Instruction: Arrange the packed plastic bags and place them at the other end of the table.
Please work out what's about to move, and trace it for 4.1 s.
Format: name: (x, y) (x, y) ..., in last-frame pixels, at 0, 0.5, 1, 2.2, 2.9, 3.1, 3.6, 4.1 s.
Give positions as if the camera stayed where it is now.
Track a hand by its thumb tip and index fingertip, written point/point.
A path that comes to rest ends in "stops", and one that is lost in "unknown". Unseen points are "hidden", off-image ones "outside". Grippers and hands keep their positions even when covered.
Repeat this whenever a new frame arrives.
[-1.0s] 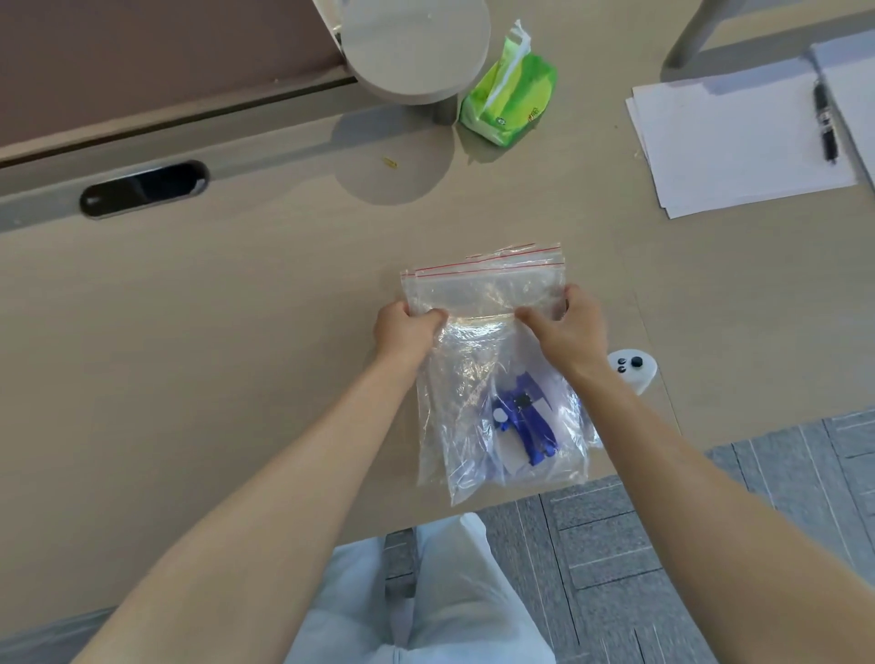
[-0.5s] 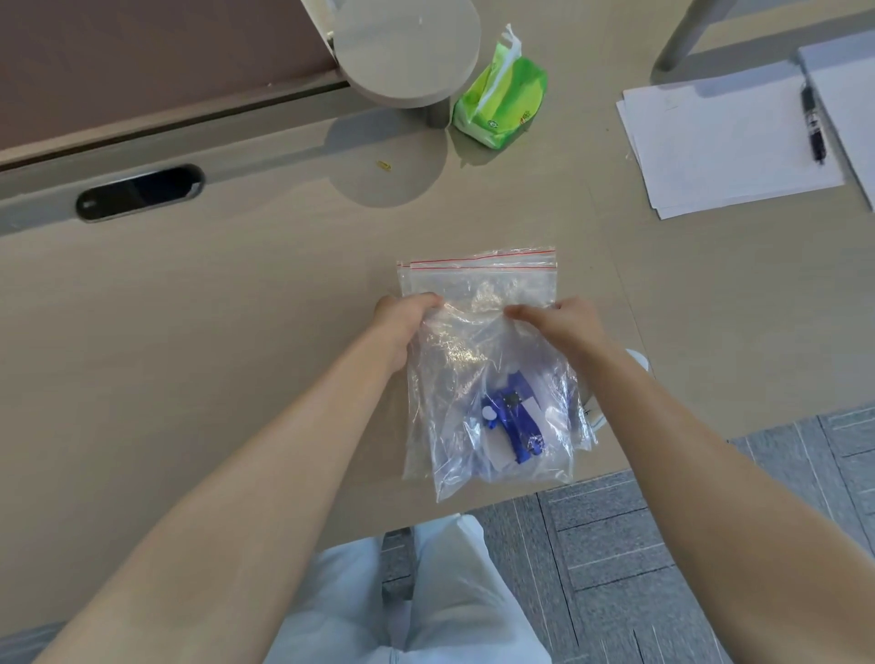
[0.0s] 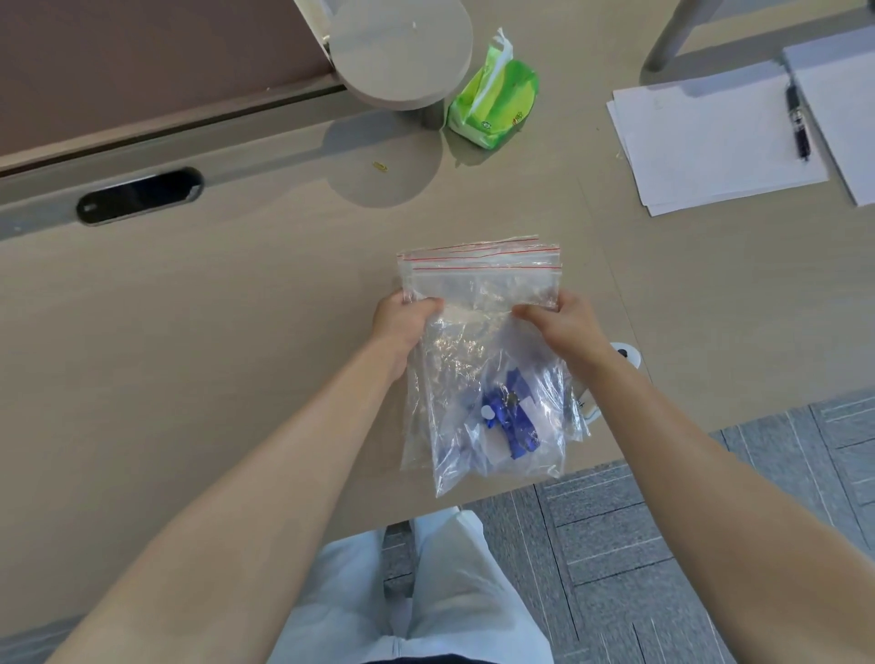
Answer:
stack of clear zip bags with blue parts: (485, 360) (488, 363) (478, 366) outside outside outside outside outside
left hand: (445, 304)/(439, 301) (442, 314)/(438, 306) (420, 312)/(419, 309) outside outside outside outside outside/(862, 213)
right hand: (514, 307)/(522, 305) (519, 309)/(525, 323) (519, 320)/(529, 333) outside outside outside outside outside

